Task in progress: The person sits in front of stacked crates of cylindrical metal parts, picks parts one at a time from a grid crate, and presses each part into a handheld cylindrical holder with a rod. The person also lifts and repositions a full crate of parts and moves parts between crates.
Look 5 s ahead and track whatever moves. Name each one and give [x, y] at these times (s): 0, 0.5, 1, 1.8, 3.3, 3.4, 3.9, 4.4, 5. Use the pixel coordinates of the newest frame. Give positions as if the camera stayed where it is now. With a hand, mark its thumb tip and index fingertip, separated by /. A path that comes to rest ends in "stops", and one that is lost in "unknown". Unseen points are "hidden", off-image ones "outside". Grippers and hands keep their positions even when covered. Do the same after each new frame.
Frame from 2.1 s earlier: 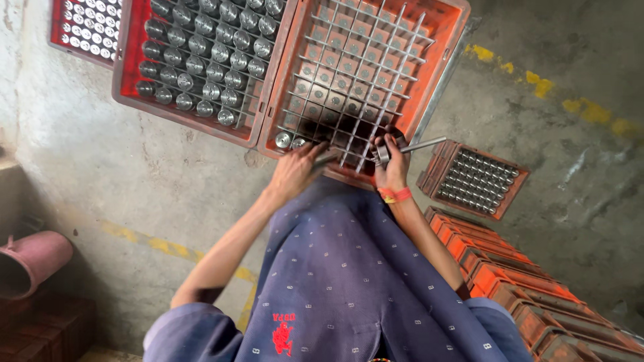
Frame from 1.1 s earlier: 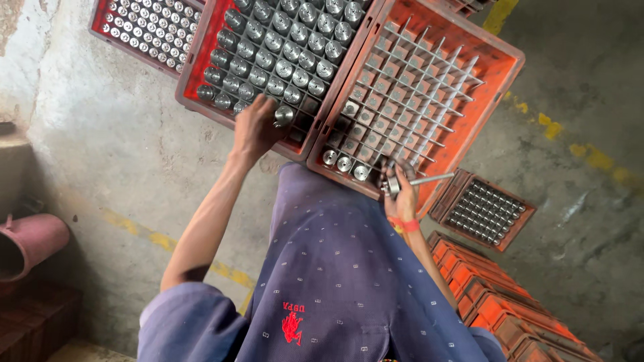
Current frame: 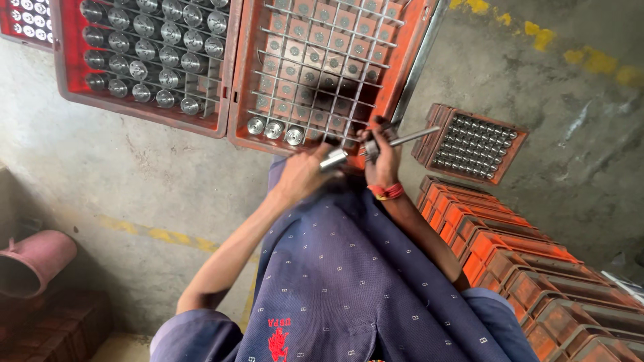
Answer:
metal holder with rod: [378, 147] [376, 147] [351, 137] [347, 141] [357, 134] [355, 134] [340, 133] [356, 148] [385, 147]
steel cylindrical part: [333, 159] [314, 139] stops
steel cylindrical part: [190, 106] [190, 106] [197, 97] [307, 144] hidden hidden hidden hidden [337, 144]
steel cylindrical part: [168, 78] [168, 78] [168, 78] [168, 78] [185, 75] [178, 78] [268, 116] [338, 156] [357, 148]
left hand: [339, 175]/[329, 150] [281, 142]/[283, 131] [220, 105]/[209, 100] [319, 152]/[312, 133] [197, 90]/[181, 71] [193, 88]/[171, 69] [283, 115]/[279, 103] [345, 169]/[340, 148] [299, 147]/[300, 136]
right hand: [377, 128]/[376, 119] [375, 128]/[377, 120] [349, 119]/[348, 110] [343, 118]/[343, 112] [356, 115]/[354, 106] [355, 115]/[352, 108] [334, 112]/[336, 105] [348, 130]/[347, 121] [385, 130]/[388, 120]

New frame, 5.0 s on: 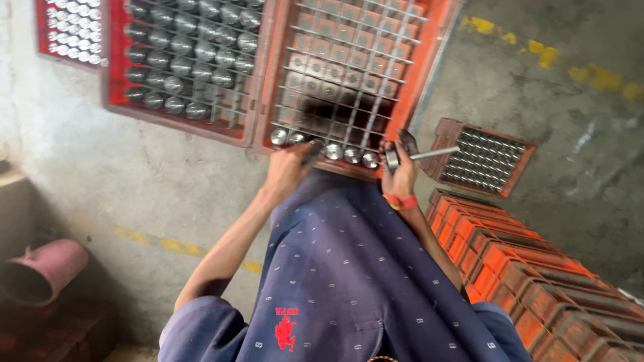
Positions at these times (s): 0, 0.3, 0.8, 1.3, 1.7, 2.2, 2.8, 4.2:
metal holder with rod: [397, 159] [389, 161] [371, 156] [354, 145] [363, 159] [357, 151] [374, 143] [356, 156]
steel cylindrical part: [197, 111] [202, 110] [173, 110] [314, 147] [345, 167] [337, 160] [280, 115] [280, 115]
steel cylindrical part: [175, 106] [175, 106] [175, 106] [175, 106] [175, 106] [175, 106] [175, 106] [340, 163]
left hand: [316, 158]/[317, 147] [214, 120]/[201, 107] [201, 126]/[177, 107] [324, 155]/[321, 138] [351, 180]/[346, 164] [347, 175]/[339, 156] [258, 135]/[263, 116] [348, 174]/[341, 159]
right hand: [398, 142]/[400, 133] [390, 144]/[389, 135] [371, 139]/[370, 131] [352, 122]/[352, 114] [358, 139]/[355, 132] [352, 131]/[351, 126] [373, 125]/[373, 118] [353, 134]/[349, 130]

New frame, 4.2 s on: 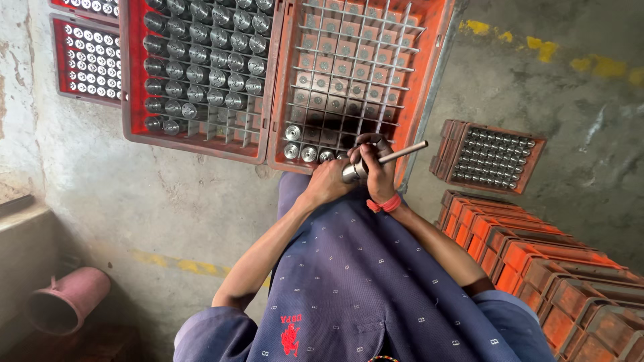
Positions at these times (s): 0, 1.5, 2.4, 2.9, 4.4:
metal holder with rod: [367, 165] [367, 150] [368, 153] [371, 160] [366, 153]
steel cylindrical part: [352, 173] [309, 137] stops
steel cylindrical part: [189, 111] [196, 112] [306, 147] [356, 174] [328, 139]
left hand: [360, 183]/[352, 169] [213, 122]/[195, 106] [321, 149]/[319, 135] [364, 185]/[354, 169] [195, 129]/[174, 121]
right hand: [363, 144]/[359, 140] [365, 133]/[362, 125] [363, 134]/[360, 127] [364, 142]/[361, 137] [364, 137]/[363, 132]

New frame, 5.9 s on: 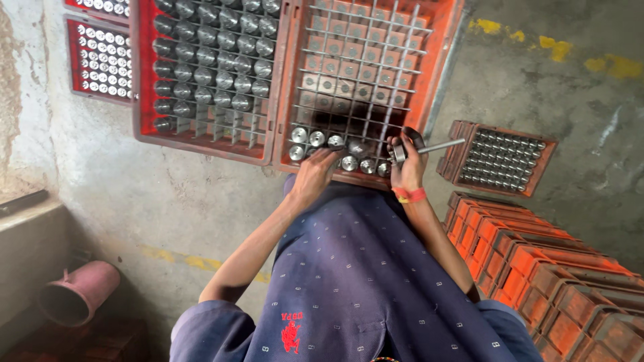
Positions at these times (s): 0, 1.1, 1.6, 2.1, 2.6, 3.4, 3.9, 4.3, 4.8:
metal holder with rod: [404, 153] [374, 161] [373, 166] [417, 152] [409, 166] [360, 158] [370, 168] [423, 151] [421, 166]
steel cylindrical part: [163, 125] [162, 136] [357, 174] [364, 151] [374, 148] stops
steel cylindrical part: [183, 110] [183, 110] [183, 110] [183, 110] [200, 114] [262, 141] [354, 176] [374, 161] [391, 152]
left hand: [334, 163]/[342, 149] [189, 136]/[171, 110] [365, 184]/[357, 167] [360, 170]/[364, 144] [215, 131]/[206, 110] [288, 145]/[284, 139] [357, 187]/[354, 173] [373, 174]/[373, 146] [259, 145]/[255, 123]
right hand: [406, 137]/[405, 132] [372, 148]/[370, 142] [368, 146]/[367, 141] [417, 134]/[416, 128] [409, 151]/[409, 143] [355, 141]/[355, 137] [366, 148]/[362, 143] [426, 132]/[426, 125] [421, 147]/[422, 141]

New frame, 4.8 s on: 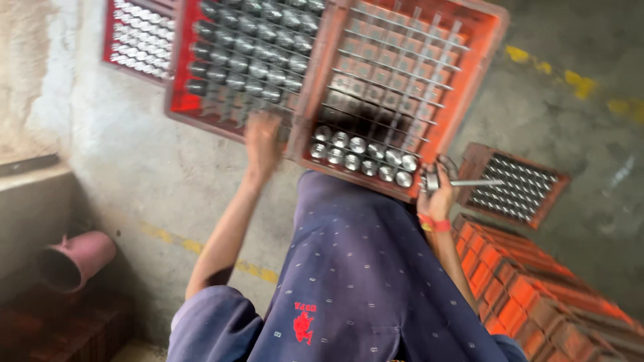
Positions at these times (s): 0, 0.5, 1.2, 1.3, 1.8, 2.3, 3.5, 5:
metal holder with rod: [437, 182] [413, 172] [379, 164] [380, 169] [421, 165] [409, 176] [376, 170] [386, 168]
steel cylindrical part: [196, 87] [193, 86] [359, 173] [364, 176] [337, 133] [326, 115] stops
steel cylindrical part: [272, 94] [272, 94] [272, 94] [272, 94] [272, 94] [272, 94] [361, 174] [344, 121]
steel cylindrical part: [255, 87] [255, 87] [255, 87] [255, 87] [255, 87] [255, 87] [255, 87] [241, 100]
left hand: [280, 139]/[279, 117] [212, 89]/[192, 76] [361, 182]/[357, 163] [367, 185]/[362, 167] [334, 145]/[330, 119] [277, 113]/[273, 99] [367, 185]/[363, 169] [265, 112]/[261, 94]
right hand: [439, 164]/[441, 157] [415, 156]/[414, 149] [381, 144]/[381, 138] [381, 149]/[381, 142] [425, 148]/[424, 144] [413, 160]/[414, 153] [376, 150]/[373, 145] [387, 151]/[386, 145]

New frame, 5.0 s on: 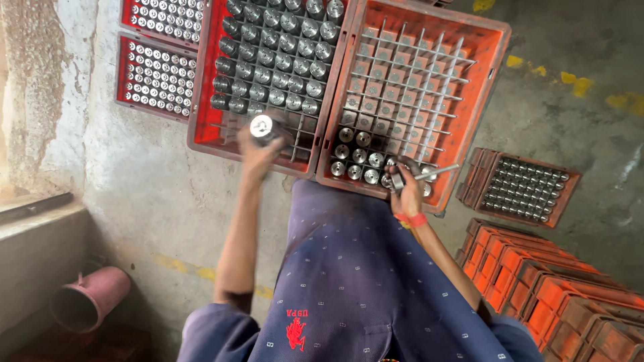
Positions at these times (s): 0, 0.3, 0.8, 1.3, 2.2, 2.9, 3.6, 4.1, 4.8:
metal holder with rod: [402, 181] [395, 173] [402, 178] [435, 178] [402, 178] [407, 181] [434, 181] [408, 169] [393, 170]
steel cylindrical part: [263, 128] [360, 176] [387, 188] [380, 144] stops
steel cylindrical part: [256, 109] [256, 109] [256, 109] [256, 109] [279, 132] [394, 189] [397, 147] stops
steel cylindrical part: [238, 105] [238, 105] [238, 105] [238, 105] [238, 105] [238, 105] [238, 105] [237, 105] [369, 180]
left hand: [284, 137]/[279, 121] [366, 183]/[363, 168] [393, 201]/[383, 177] [359, 168]/[367, 158] [304, 136]/[298, 129] [399, 203]/[390, 184] [346, 160]/[355, 148] [251, 106]/[233, 95] [370, 187]/[363, 171]
right hand: [401, 165]/[400, 159] [394, 156]/[391, 151] [401, 160]/[399, 156] [437, 163]/[439, 157] [401, 163]/[401, 157] [402, 164]/[399, 159] [437, 168]/[439, 159] [407, 154]/[408, 147] [392, 152]/[390, 148]

